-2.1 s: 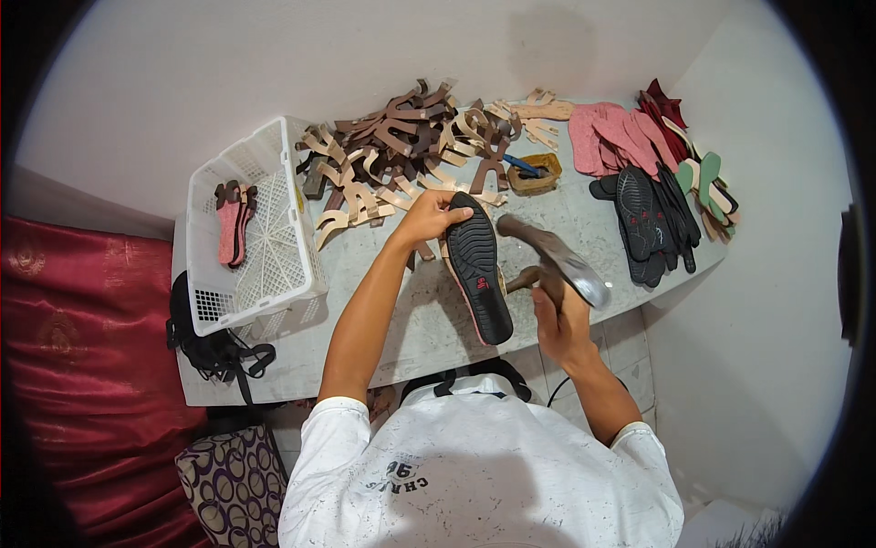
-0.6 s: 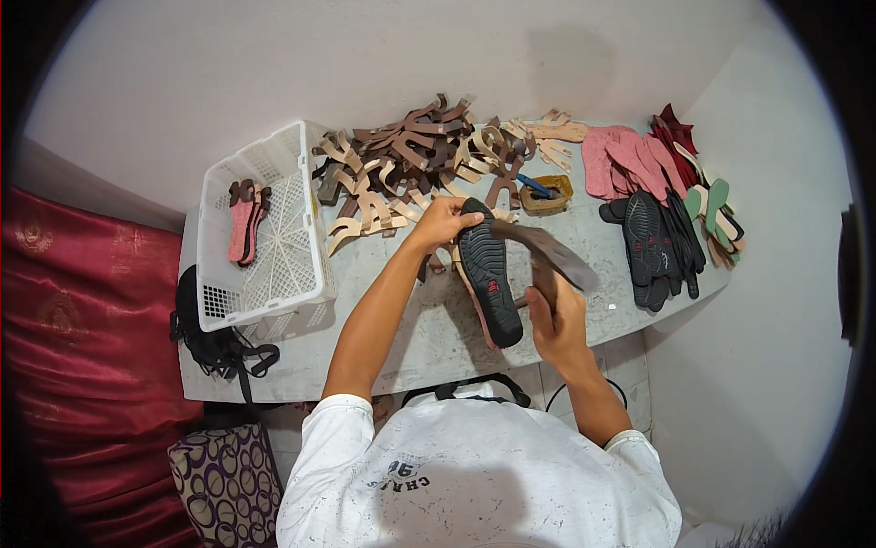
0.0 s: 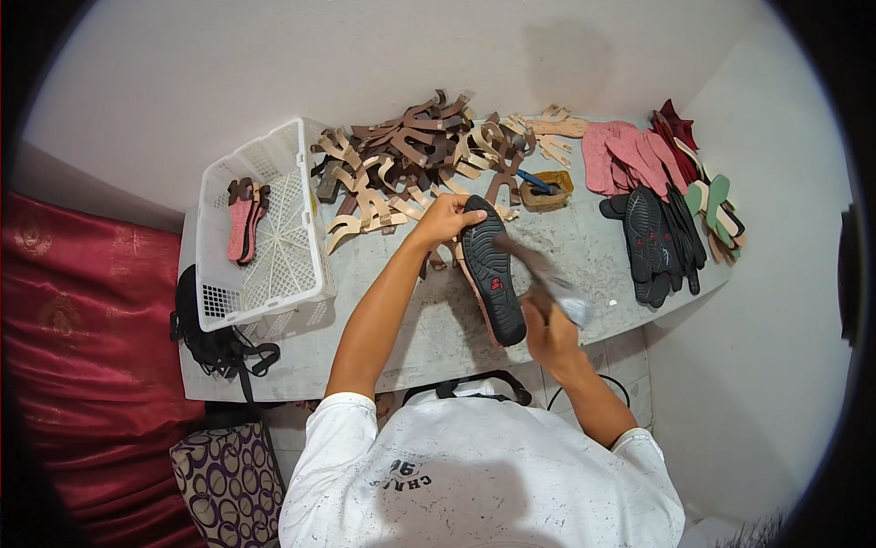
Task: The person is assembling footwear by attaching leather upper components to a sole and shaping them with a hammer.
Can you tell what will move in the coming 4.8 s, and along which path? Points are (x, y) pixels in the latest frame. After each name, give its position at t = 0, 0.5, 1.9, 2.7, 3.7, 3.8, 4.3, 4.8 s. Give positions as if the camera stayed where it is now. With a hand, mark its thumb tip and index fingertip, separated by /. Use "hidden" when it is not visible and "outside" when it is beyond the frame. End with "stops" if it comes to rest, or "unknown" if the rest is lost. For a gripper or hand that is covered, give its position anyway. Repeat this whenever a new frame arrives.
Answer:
pink sandal with black sole and beige strap: (491, 270) (493, 269) (486, 264) (485, 250) (482, 239) stops
hammer with wooden handle: (542, 290) (568, 290) (543, 294) (526, 300) (526, 299) (531, 289) (535, 294) (531, 301)
left hand: (484, 217)/(486, 215) (483, 214)/(487, 215) (473, 209)/(477, 208) (480, 194)/(480, 193) (479, 182)/(478, 182) (477, 179)/(475, 179) (474, 169)/(475, 169) (472, 174)/(473, 173)
right hand: (525, 303)/(528, 287) (538, 310)/(545, 294) (533, 315)/(539, 309) (520, 312)/(534, 309) (519, 315)/(531, 306) (526, 312)/(539, 306) (533, 313)/(539, 299) (530, 326)/(539, 315)

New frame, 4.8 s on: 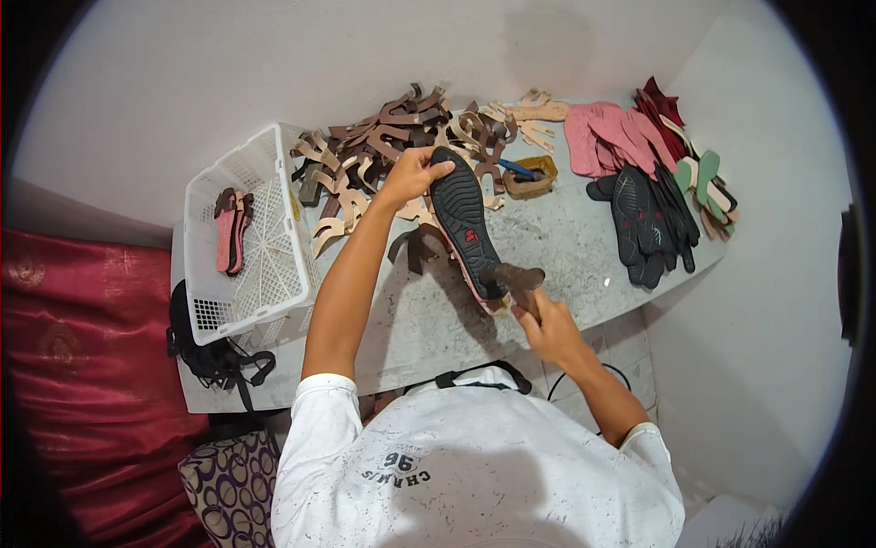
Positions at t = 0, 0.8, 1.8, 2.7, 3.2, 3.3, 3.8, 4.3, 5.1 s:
pink sandal with black sole and beige strap: (465, 225) (464, 220) (461, 228) (465, 236) (465, 240) (467, 240) (472, 247) (474, 251) (473, 242)
hammer with wooden handle: (520, 292) (577, 308) (576, 280) (550, 250) (525, 257) (550, 256) (536, 256) (546, 252) (499, 279)
left hand: (452, 166)/(453, 165) (447, 162)/(448, 162) (447, 170)/(448, 168) (453, 177)/(454, 175) (452, 183)/(455, 180) (453, 183)/(455, 180) (458, 190)/(459, 189) (460, 195)/(463, 193) (465, 193)/(466, 190)
right hand: (521, 317)/(530, 305) (553, 332)/(551, 311) (554, 296)/(557, 295) (542, 269)/(553, 279) (523, 279)/(533, 273) (534, 273)/(536, 265) (528, 277)/(530, 258) (530, 277)/(538, 271) (501, 298)/(516, 293)

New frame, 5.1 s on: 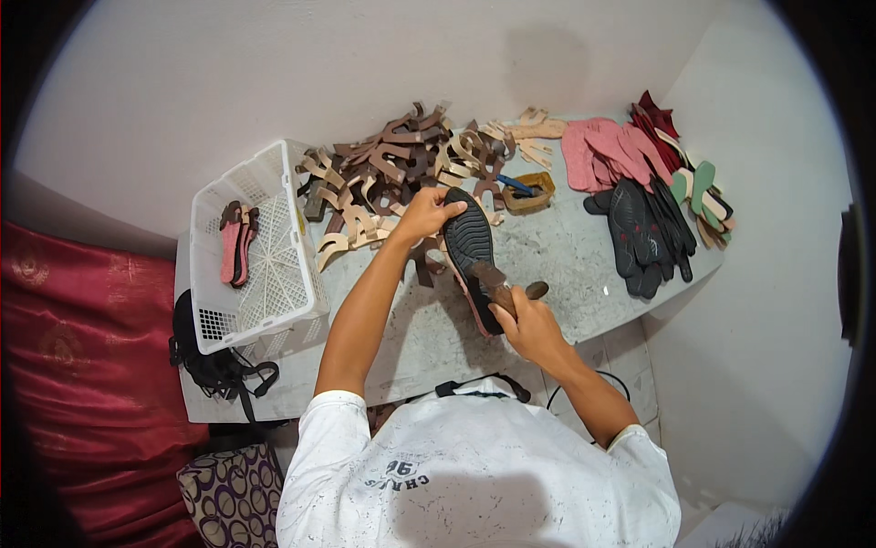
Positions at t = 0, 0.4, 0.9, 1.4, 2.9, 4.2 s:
pink sandal with black sole and beige strap: (472, 255) (470, 255) (475, 258) (484, 273) (483, 283) (485, 284)
hammer with wooden handle: (498, 289) (514, 296) (525, 306) (537, 285) (563, 250) (551, 275)
left hand: (464, 207)/(464, 204) (461, 205)/(463, 203) (463, 205)/(463, 202) (476, 219)/(478, 219) (475, 229)/(476, 230) (480, 233)/(476, 229)
right hand: (500, 307)/(515, 303) (508, 317)/(522, 308) (517, 328)/(529, 319) (517, 300)/(527, 291) (559, 263)/(565, 268) (479, 224)/(476, 219)

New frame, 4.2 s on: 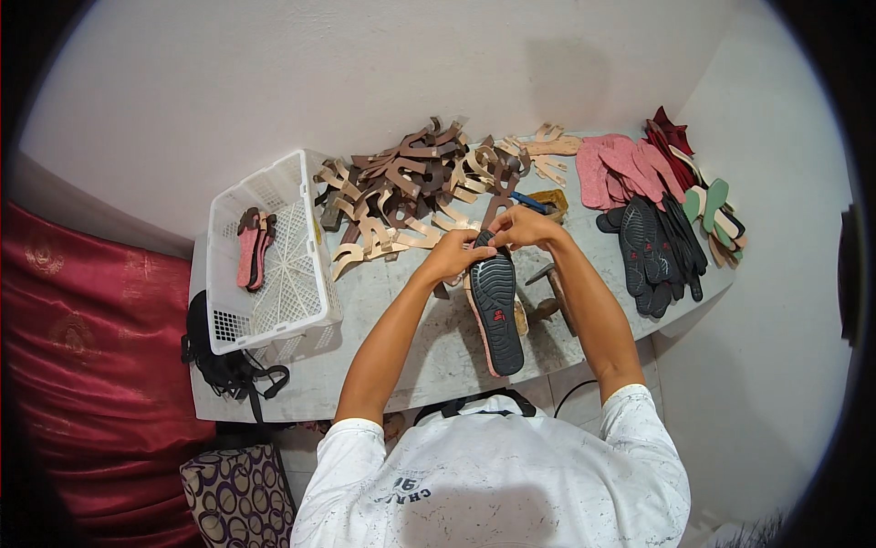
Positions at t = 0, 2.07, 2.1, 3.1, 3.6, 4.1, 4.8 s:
pink sandal with black sole and beige strap: (495, 301) (480, 244) (481, 243) (423, 278) (308, 273) (276, 247) (289, 245)
left hand: (493, 251)/(489, 247) (448, 292)/(451, 280) (446, 292)/(448, 280) (402, 315)/(401, 307) (307, 311)/(305, 302) (276, 287)/(273, 283) (289, 281)/(289, 272)
right hand: (492, 243)/(490, 237) (531, 194)/(518, 199) (535, 193)/(522, 203) (462, 218)/(458, 206) (325, 213)/(317, 202) (290, 200)/(286, 200) (289, 208)/(292, 208)

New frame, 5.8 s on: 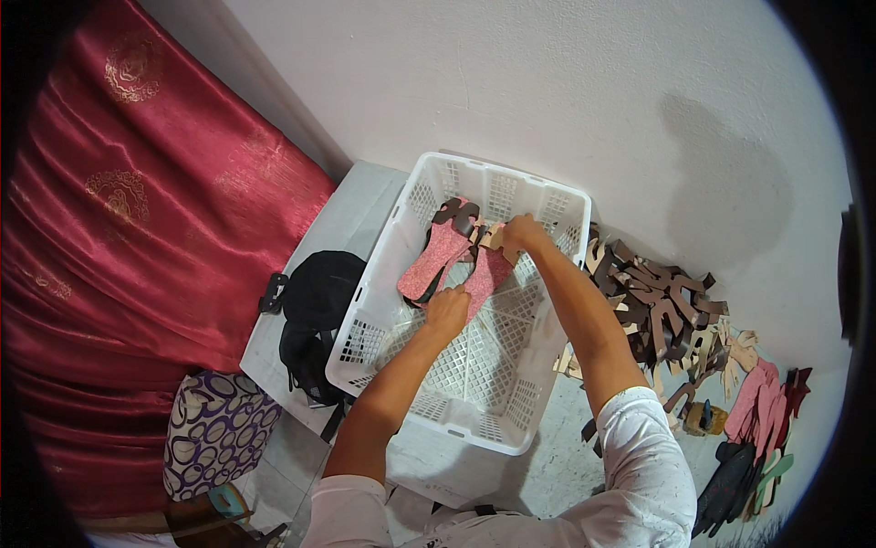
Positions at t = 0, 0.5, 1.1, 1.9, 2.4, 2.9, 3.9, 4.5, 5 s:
pink sandal with black sole and beige strap: (486, 273) (485, 272) (488, 275) (496, 290) stops
pink patterned insole: hidden hidden hidden (763, 411) (763, 411) (763, 411) (757, 411) (763, 422) (759, 435)
left hand: (458, 308)/(464, 303) (454, 328)/(460, 314) (451, 321)/(455, 305) (641, 367)/(648, 352) (719, 425)/(721, 418) (736, 426)/(737, 422) (746, 382)/(750, 363) (758, 393)/(765, 375) (770, 396)/(772, 384)
right hand: (509, 243)/(512, 235) (510, 247)/(508, 240) (529, 256)/(520, 236) (690, 458)/(691, 440) (714, 491)/(717, 481) (733, 485)/(736, 480) (745, 446)/(758, 442) (743, 454)/(759, 450) (742, 450)/(756, 440)

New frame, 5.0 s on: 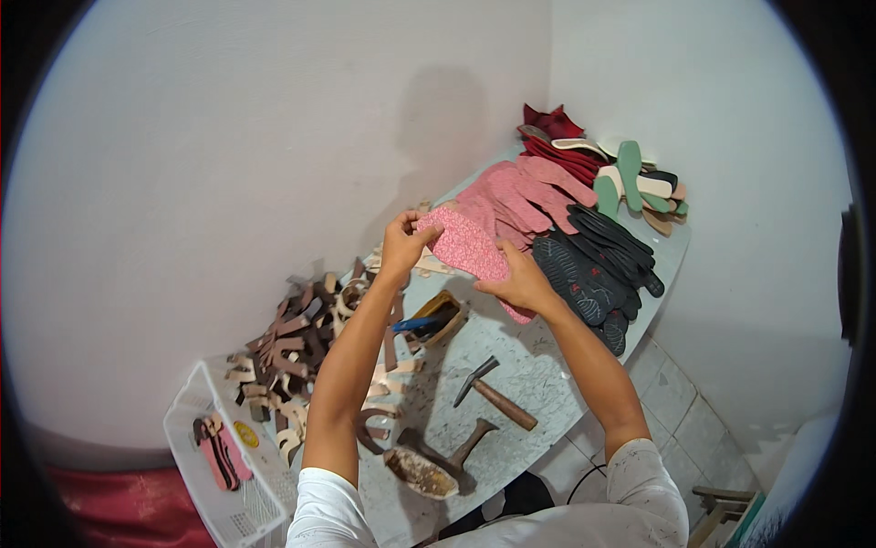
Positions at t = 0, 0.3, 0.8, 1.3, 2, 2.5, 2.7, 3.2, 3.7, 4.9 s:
pink patterned insole: (475, 256) (387, 347) (332, 484) (315, 478) (320, 458) (319, 459) (322, 458) (304, 453) (296, 456) (334, 480)
beige H-shaped leather upper: (383, 364) (383, 364) (383, 364) (383, 364) (371, 374) (407, 375) (407, 371) (357, 395) (333, 419) (333, 428)
left hand: (439, 227)/(429, 219) (376, 328)/(382, 315) (331, 462)/(339, 447) (311, 456)/(316, 439) (320, 441)/(325, 427) (318, 440)/(320, 423) (321, 440)/(323, 424) (300, 434)/(302, 415) (296, 436)/(298, 416) (319, 445)/(345, 434)
right hand: (480, 288)/(498, 250) (396, 377)/(411, 324) (346, 496)/(345, 455) (345, 473)/(351, 467) (373, 388)/(367, 371) (392, 384)/(387, 360) (380, 372)/(375, 359) (336, 375)/(309, 361) (319, 417)/(322, 420) (359, 425)/(365, 417)

